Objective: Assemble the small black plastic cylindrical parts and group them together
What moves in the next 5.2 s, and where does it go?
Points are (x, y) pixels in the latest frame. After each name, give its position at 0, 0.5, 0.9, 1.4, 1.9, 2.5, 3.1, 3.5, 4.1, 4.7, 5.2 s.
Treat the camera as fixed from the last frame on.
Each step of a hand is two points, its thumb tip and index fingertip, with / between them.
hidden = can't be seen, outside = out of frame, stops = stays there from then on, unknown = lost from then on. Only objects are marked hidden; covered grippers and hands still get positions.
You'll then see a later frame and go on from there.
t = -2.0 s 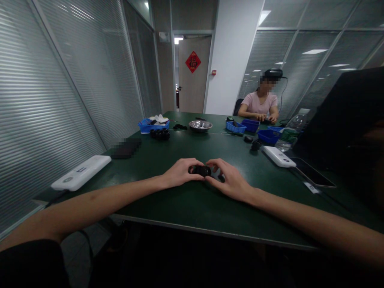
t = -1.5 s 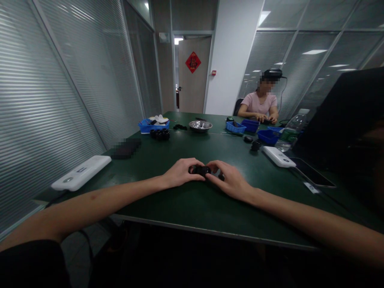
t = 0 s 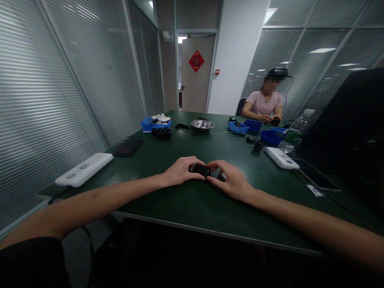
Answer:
right hand: (209, 178)/(208, 169) (210, 177)/(208, 168) (209, 177)/(208, 168) (209, 178)/(207, 167) (209, 176)/(208, 167) (208, 175)/(208, 168) (210, 174)/(208, 167) (211, 171)/(210, 167) (211, 170)/(210, 166) (212, 173)/(211, 170) (213, 173)/(213, 173)

